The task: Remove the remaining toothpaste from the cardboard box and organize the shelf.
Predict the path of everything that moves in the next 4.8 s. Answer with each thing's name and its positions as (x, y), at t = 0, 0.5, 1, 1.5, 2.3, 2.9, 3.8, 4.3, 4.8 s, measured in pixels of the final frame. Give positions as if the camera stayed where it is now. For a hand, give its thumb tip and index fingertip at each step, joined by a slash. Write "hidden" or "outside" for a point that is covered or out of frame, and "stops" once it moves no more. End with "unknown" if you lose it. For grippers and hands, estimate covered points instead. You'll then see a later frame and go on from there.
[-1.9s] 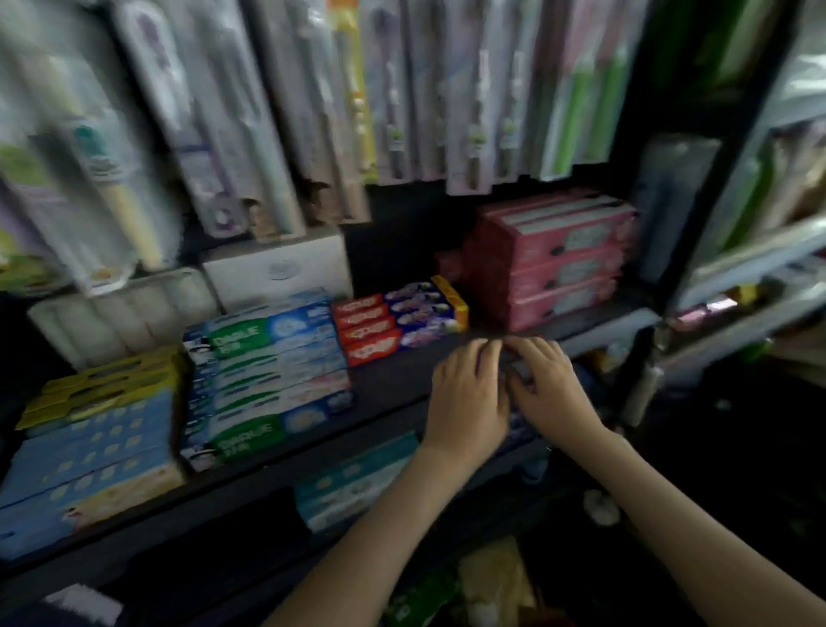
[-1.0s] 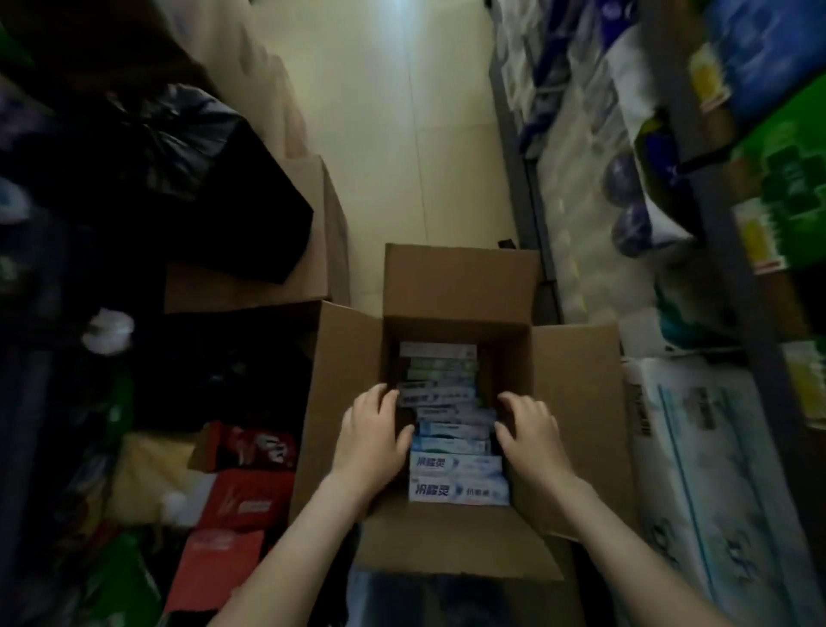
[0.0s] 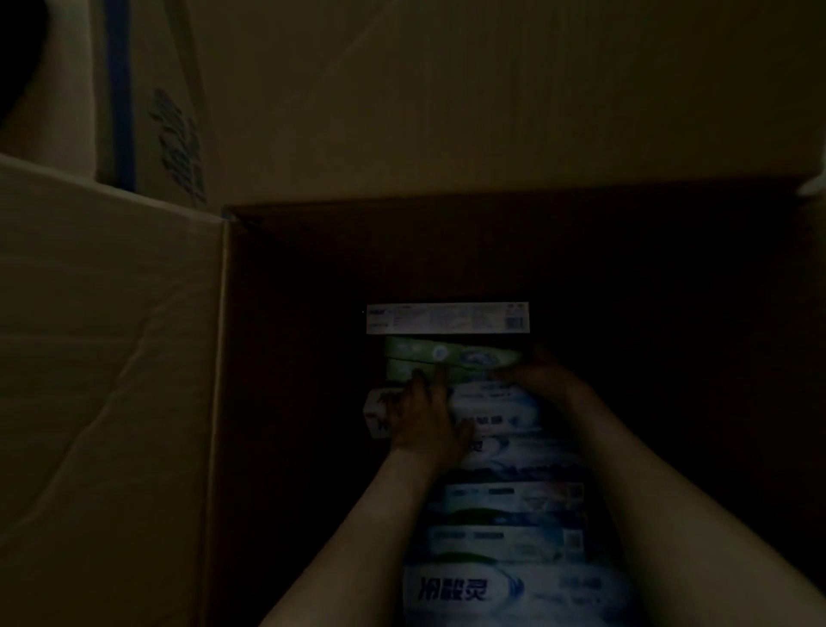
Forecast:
green Crest toothpaste boxes: (452, 361) (430, 377) (430, 389) hidden hidden hidden hidden hidden hidden
single white Lengsuanling toothpaste box: (454, 410) (445, 421) (446, 431) outside hidden hidden hidden hidden hidden
left hand: (471, 416)/(439, 359) (459, 439)/(442, 380) (449, 450)/(443, 390) (436, 598)/(457, 378) unknown
right hand: (489, 380)/(509, 337) (468, 396)/(471, 399) (470, 409)/(476, 415) (597, 565)/(602, 500) unknown

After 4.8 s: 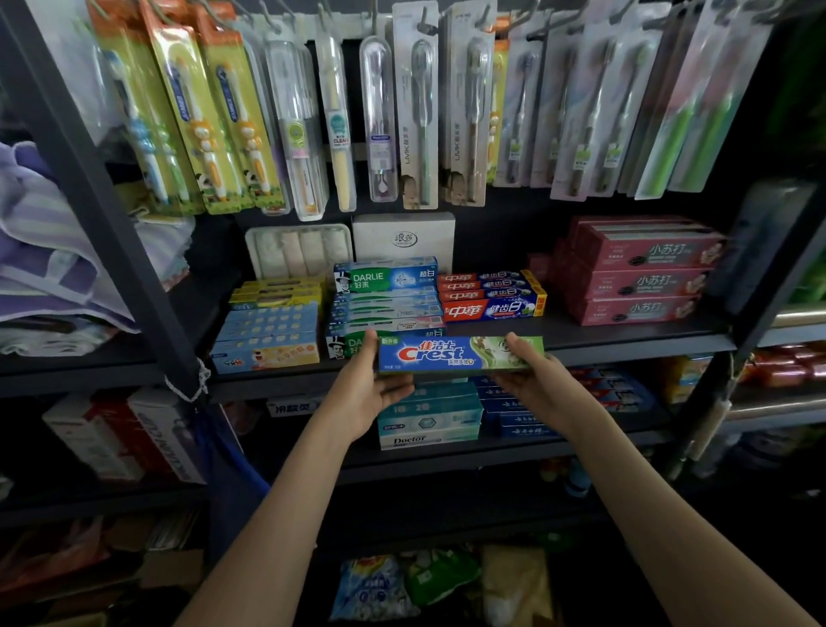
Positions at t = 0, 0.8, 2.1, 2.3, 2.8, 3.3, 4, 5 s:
green Crest toothpaste boxes: (460, 353) (533, 345) (526, 325) (516, 322) (507, 325) (511, 319) (528, 267) (470, 275)
red and blue Zhonghua toothpaste boxes: (489, 295) (489, 295) (489, 295) (489, 295) (489, 295) (489, 286) (491, 307) (494, 314)
left hand: (378, 327)/(402, 346) (504, 357)/(463, 330) (497, 342)/(479, 299) (482, 337)/(488, 298) (483, 333)/(495, 302) (491, 293)/(485, 279) (488, 293)/(467, 275) (490, 315)/(471, 288)
right hand: (505, 338)/(497, 348) (576, 360)/(582, 317) (557, 335)/(565, 301) (549, 332)/(543, 300) (523, 341)/(531, 296) (532, 342)/(534, 293) (548, 287)/(566, 254) (494, 281)/(479, 277)

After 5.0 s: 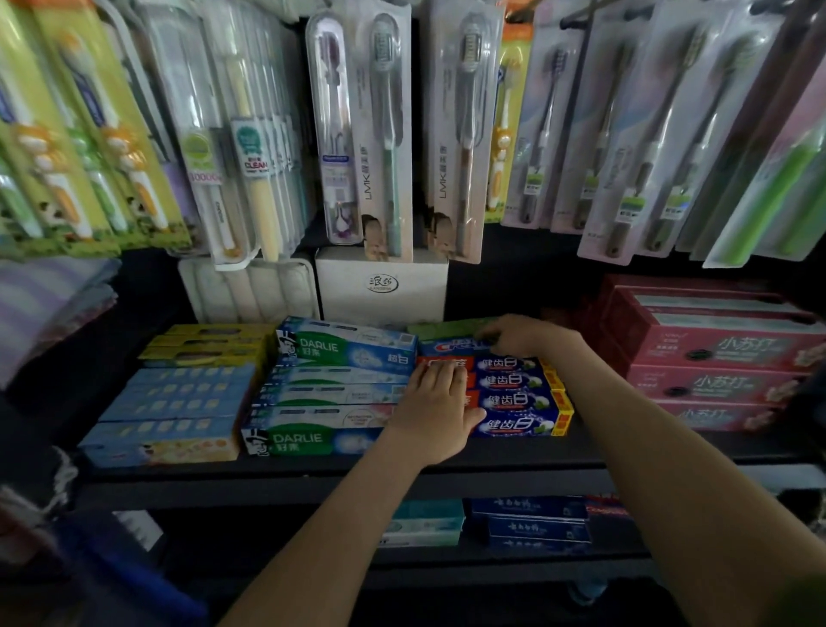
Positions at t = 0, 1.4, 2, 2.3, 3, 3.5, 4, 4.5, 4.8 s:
left hand: (480, 405)/(460, 359) (429, 344)/(444, 318) (454, 347)/(451, 347) (449, 353)/(450, 345) (451, 346)/(449, 336) (483, 395)/(465, 358) (482, 385)/(468, 349) stops
right hand: (492, 349)/(475, 337) (485, 352)/(481, 340) (480, 333)/(469, 314) (477, 333)/(472, 321) (473, 335)/(457, 332) (483, 384)/(489, 355) (527, 355)/(530, 344) (497, 359)/(509, 343) (497, 359)/(507, 343)

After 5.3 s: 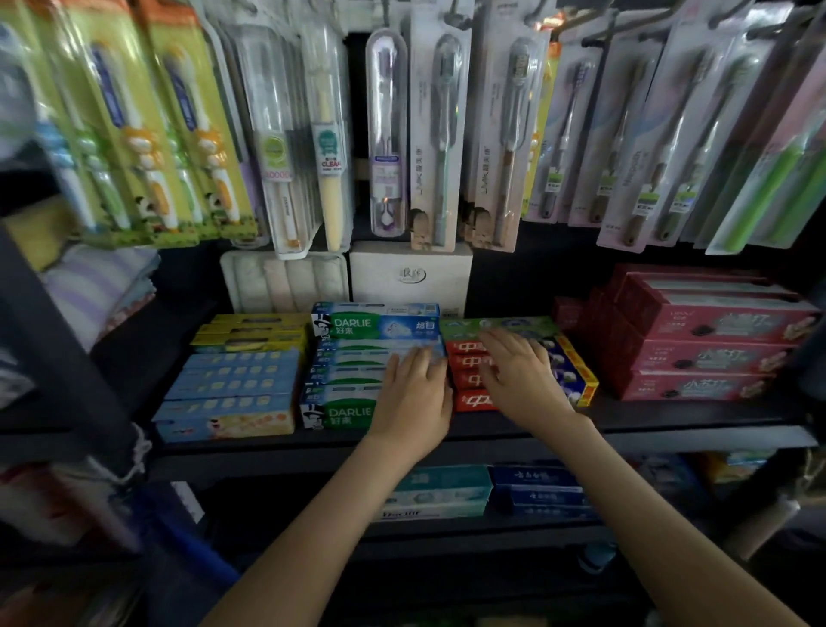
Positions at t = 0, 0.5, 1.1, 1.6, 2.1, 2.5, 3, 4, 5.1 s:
left hand: (448, 378)/(443, 350) outside/(717, 619) outside outside outside outside outside outside outside
right hand: (480, 359)/(477, 326) outside unknown

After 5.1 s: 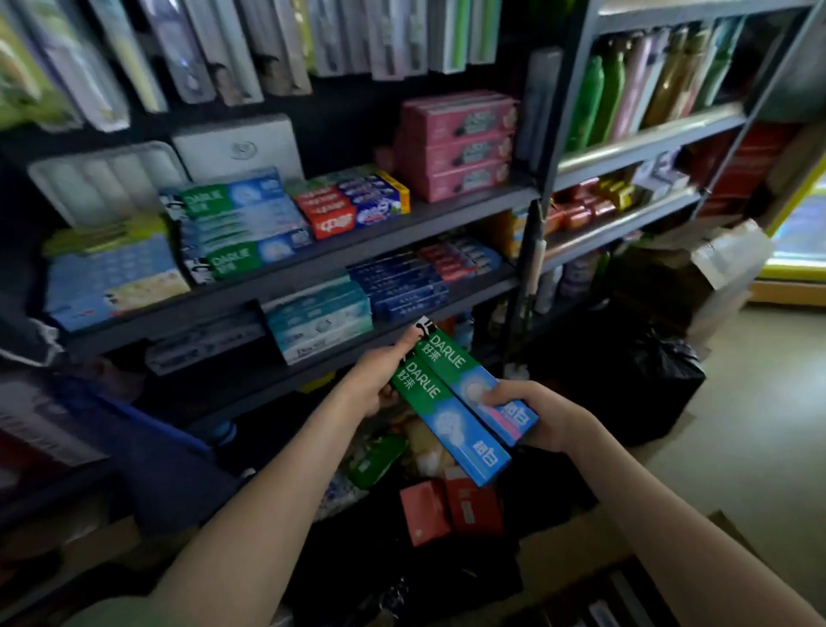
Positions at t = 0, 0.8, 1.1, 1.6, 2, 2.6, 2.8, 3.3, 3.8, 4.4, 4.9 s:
green and blue Darlie toothpaste box: (475, 381) (280, 298) (253, 238) (241, 202) (238, 207) (229, 192) stops
green and blue Darlie toothpaste box: (449, 420) (282, 337) (256, 275) (177, 248) (169, 258) (241, 207) (250, 214) (240, 211) stops
left hand: (424, 325)/(425, 355) (180, 283)/(209, 306) (135, 231)/(170, 245) (65, 249)/(103, 264) (52, 259)/(87, 271) (148, 200)/(174, 214) (173, 201)/(171, 214) (202, 219)/(156, 191) (454, 327)/(456, 311) (613, 602)/(612, 570) outside
right hand: (483, 413)/(459, 402) (318, 295)/(321, 306) (305, 239)/(301, 237) (282, 194)/(290, 184) (278, 196)/(285, 183) (276, 200)/(277, 181) (284, 202)/(295, 179) (293, 200)/(294, 172) (467, 333)/(467, 322) outside outside

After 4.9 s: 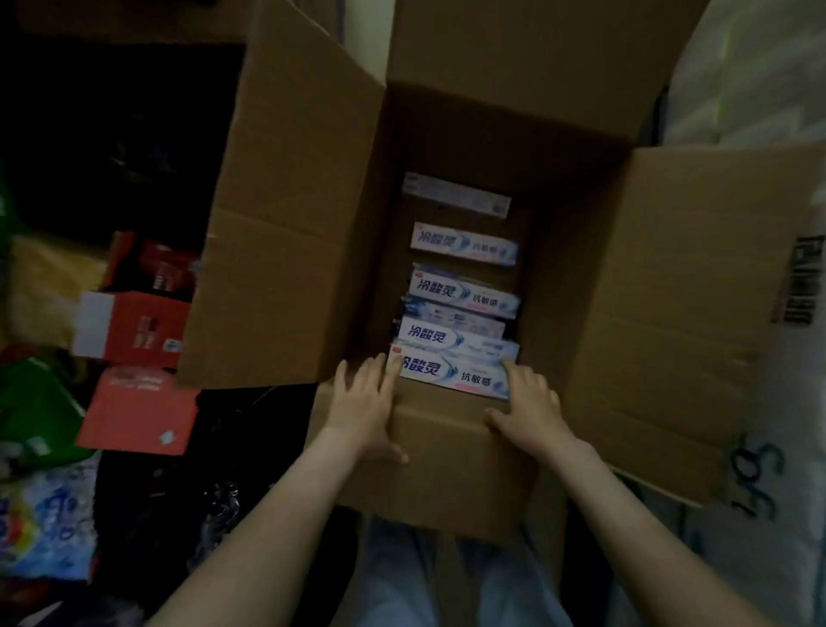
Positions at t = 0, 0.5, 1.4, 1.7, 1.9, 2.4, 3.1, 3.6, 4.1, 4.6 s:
pair of white Lengsuanling toothpaste boxes: (449, 371) (447, 370) outside hidden hidden hidden hidden hidden hidden hidden
left hand: (411, 453)/(397, 347) (433, 387)/(421, 323) outside unknown
right hand: (484, 403)/(502, 351) (455, 386)/(471, 351) unknown

